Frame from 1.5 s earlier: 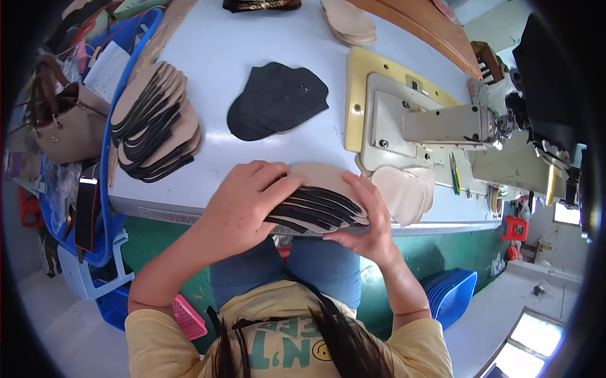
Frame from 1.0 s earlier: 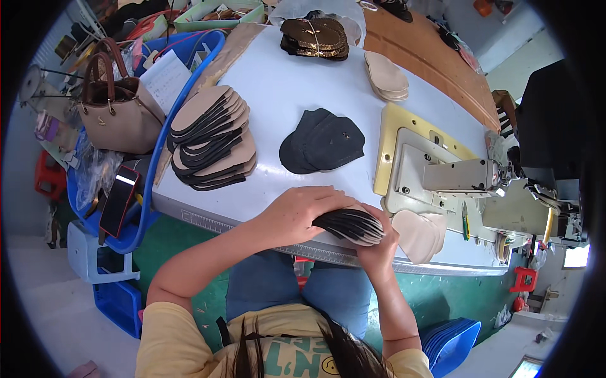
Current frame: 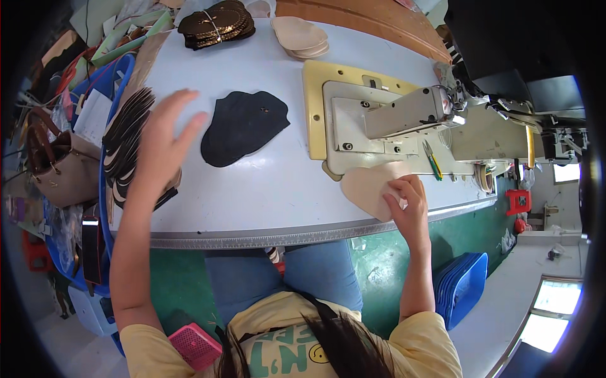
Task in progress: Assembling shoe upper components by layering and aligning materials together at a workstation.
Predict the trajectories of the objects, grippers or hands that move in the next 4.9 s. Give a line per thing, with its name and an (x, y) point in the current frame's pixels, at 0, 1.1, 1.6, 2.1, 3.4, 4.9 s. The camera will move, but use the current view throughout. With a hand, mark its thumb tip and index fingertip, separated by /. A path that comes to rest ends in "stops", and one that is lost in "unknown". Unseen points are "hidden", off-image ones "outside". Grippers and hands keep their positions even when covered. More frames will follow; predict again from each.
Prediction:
black shoe upper piece: (254, 121) (254, 121) (257, 120) (289, 208) (272, 207) (272, 207)
beige lining piece: (371, 192) (370, 192) (369, 192) (370, 192) (289, 214) (287, 212)
beige lining piece: hidden hidden hidden hidden (372, 188) (358, 182)
left hand: (195, 113)/(186, 93) (268, 199)/(271, 199) (260, 150)/(258, 124) (270, 241)/(285, 222) (268, 253)/(267, 237) (243, 169)/(242, 146)
right hand: (391, 195)/(394, 185) (387, 188)/(393, 178) (383, 192)/(392, 181) (389, 191)/(390, 178) (310, 196)/(311, 188) (384, 176)/(381, 168)

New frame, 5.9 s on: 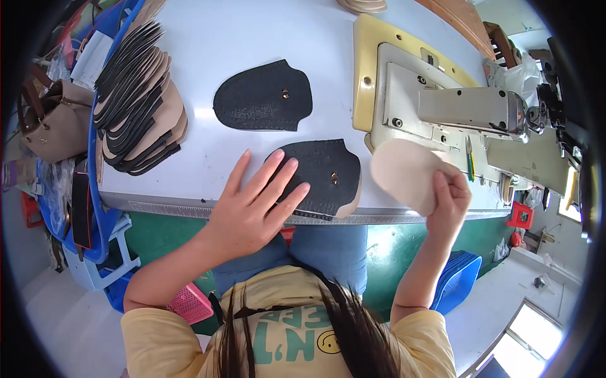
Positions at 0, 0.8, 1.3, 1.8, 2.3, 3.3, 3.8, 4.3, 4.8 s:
black shoe upper piece: (314, 178) (302, 172) (302, 172) (302, 172) (302, 172) hidden hidden hidden hidden
beige lining piece: (407, 176) (327, 182) (319, 180) (316, 177) (316, 177) hidden hidden hidden hidden
black shoe upper piece: (263, 97) (263, 97) (263, 97) (275, 93) (273, 90) (313, 173) (313, 173) (315, 170) (132, 44)
beige lining piece: hidden (425, 180) (425, 180) (416, 177) (416, 177) (332, 182) (328, 180) (331, 176) (140, 34)
left hand: (279, 205)/(296, 188) (277, 218)/(284, 203) (279, 218)/(283, 202) (247, 127)/(257, 96) (228, 124)/(259, 92) (283, 215)/(294, 200) (295, 221)/(299, 192) (293, 188)/(313, 160) (121, 70)/(125, 47)
right hand: (438, 172)/(436, 162) (355, 168)/(352, 155) (354, 174)/(374, 147) (429, 180)/(441, 170) (431, 181)/(435, 181) (369, 175)/(367, 167) (365, 178)/(383, 156) (377, 215)/(382, 189) (427, 186)/(428, 183)

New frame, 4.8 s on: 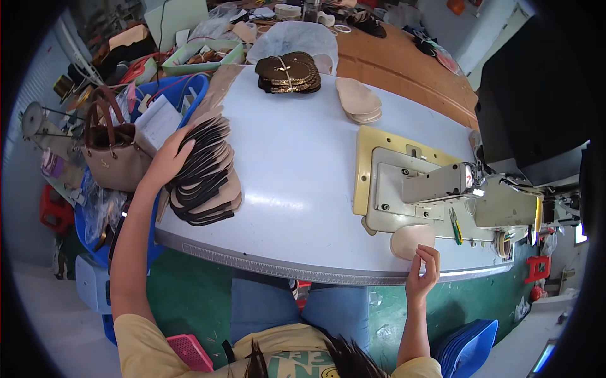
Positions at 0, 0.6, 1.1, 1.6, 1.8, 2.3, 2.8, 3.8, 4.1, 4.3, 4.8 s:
beige lining piece: (412, 242) (413, 241) (409, 252) (463, 224) (455, 213) stops
bundle of gold and black shoe uppers: (288, 73) (288, 73) (288, 73) (288, 73) (288, 73) (297, 70) (291, 62) (310, 179) (304, 177) (288, 169) (290, 154)
thin pale rubber band: (286, 73) (286, 73) (286, 73) (286, 73) (286, 73) hidden hidden (312, 205) (301, 227) hidden hidden
left hand: (188, 143)/(192, 125) (313, 140)/(334, 111) (360, 93)/(337, 87) (355, 92)/(349, 95) (342, 90)/(339, 94) (298, 99)/(297, 56) (285, 78)/(278, 55) (314, 192)/(306, 176) (292, 177)/(296, 172) (258, 164)/(281, 160) (281, 157)/(286, 160)
right hand: (418, 254)/(418, 251) (418, 252)/(420, 246) (414, 245)/(428, 239) (475, 220)/(483, 220) (412, 259)/(411, 246) (373, 100)/(400, 100) (356, 98)/(369, 104) (326, 213)/(331, 203) (330, 249)/(334, 244) (353, 263)/(357, 261) (368, 165)/(380, 153)

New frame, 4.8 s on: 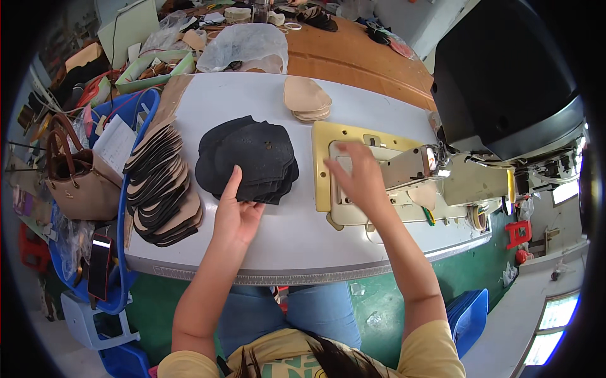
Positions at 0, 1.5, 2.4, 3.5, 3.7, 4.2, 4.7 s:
bundle of gold and black shoe uppers: (247, 161) (249, 146) (245, 152) stops
stack of beige lining pieces: (308, 99) (334, 244) (365, 234) stops
black shoe upper piece: hidden hidden hidden (249, 155) (252, 160) (251, 161) (256, 246)
beige lining piece: hidden hidden (367, 245) (373, 240) (357, 264) (358, 237) (304, 269)
left hand: (237, 166)/(244, 167) (281, 173)/(265, 126) (261, 174)/(265, 137) (270, 177)/(265, 141) (270, 180)/(265, 147) (259, 182)/(261, 166) (260, 284)/(246, 262)
right hand: (327, 161)/(338, 148) (351, 238)/(348, 213) (386, 232)/(391, 218) (391, 236)/(393, 231) (376, 254)/(378, 248) (379, 233)/(379, 227) (331, 255)/(326, 244)

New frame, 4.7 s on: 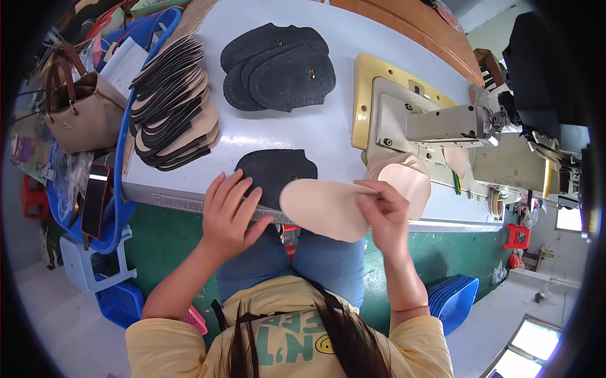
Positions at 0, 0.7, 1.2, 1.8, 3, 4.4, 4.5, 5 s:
beige lining piece: (327, 209) (288, 180) (283, 177) (290, 171) (290, 171) hidden hidden hidden
black shoe upper piece: (293, 78) (293, 78) (293, 78) (293, 78) (275, 173) stops
beige lining piece: (405, 187) (405, 187) (405, 187) (405, 187) (303, 185) (284, 174) stops
black shoe upper piece: hidden hidden hidden hidden (287, 77) (285, 80) (283, 79) (298, 93)
left hand: (273, 220)/(261, 193) (260, 222)/(261, 206) (269, 231)/(259, 204) (274, 166)/(275, 136) (263, 225)/(258, 201) (280, 106)/(286, 77) (279, 108)/(286, 78) (272, 115)/(293, 89)
right hand: (359, 198)/(356, 184) (311, 161)/(308, 153) (308, 167)/(312, 147) (370, 200)/(376, 183) (328, 171)/(329, 160) (412, 190)/(420, 174) (412, 190)/(420, 173) (415, 186)/(425, 175)

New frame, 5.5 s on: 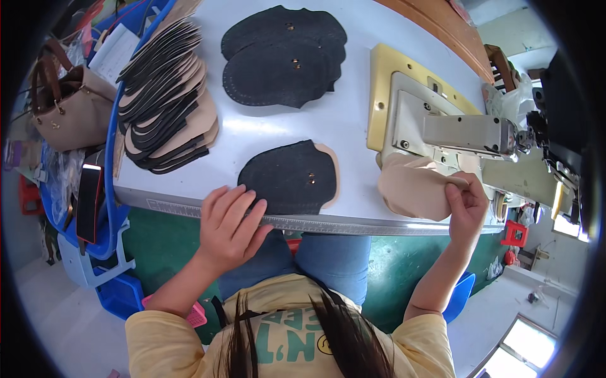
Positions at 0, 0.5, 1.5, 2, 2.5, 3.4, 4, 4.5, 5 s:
black shoe upper piece: (288, 180) (278, 168) (278, 168) (278, 168) (278, 168) hidden hidden hidden hidden
beige lining piece: (419, 192) (299, 186) (295, 177) (295, 177) (295, 177) hidden hidden hidden hidden
black shoe upper piece: (278, 74) (278, 74) (278, 74) (276, 72) (296, 183) (290, 180) (290, 180) hidden hidden
beige lining piece: hidden hidden (412, 191) (412, 191) (405, 188) (307, 187) (324, 151) stops
black shoe upper piece: hidden hidden hidden hidden (285, 77) (285, 77) (283, 72) (300, 188) (296, 173)
beige lining piece: hidden hidden hidden hidden hidden (413, 189) (413, 189) (422, 195) (308, 193)
left hand: (267, 226)/(263, 203) (268, 232)/(266, 210) (269, 110)/(277, 69) (261, 97)/(270, 72) (275, 226)/(278, 205) (271, 225)/(272, 210) (257, 97)/(277, 68) (278, 215)/(287, 194) (273, 225)/(273, 207)
right hand: (443, 184)/(443, 179) (327, 172)/(326, 164) (427, 188)/(432, 171) (423, 189)/(431, 174) (431, 182)/(435, 174) (325, 192)/(328, 175) (425, 179)/(427, 160) (448, 191)/(450, 184) (337, 177)/(335, 168)

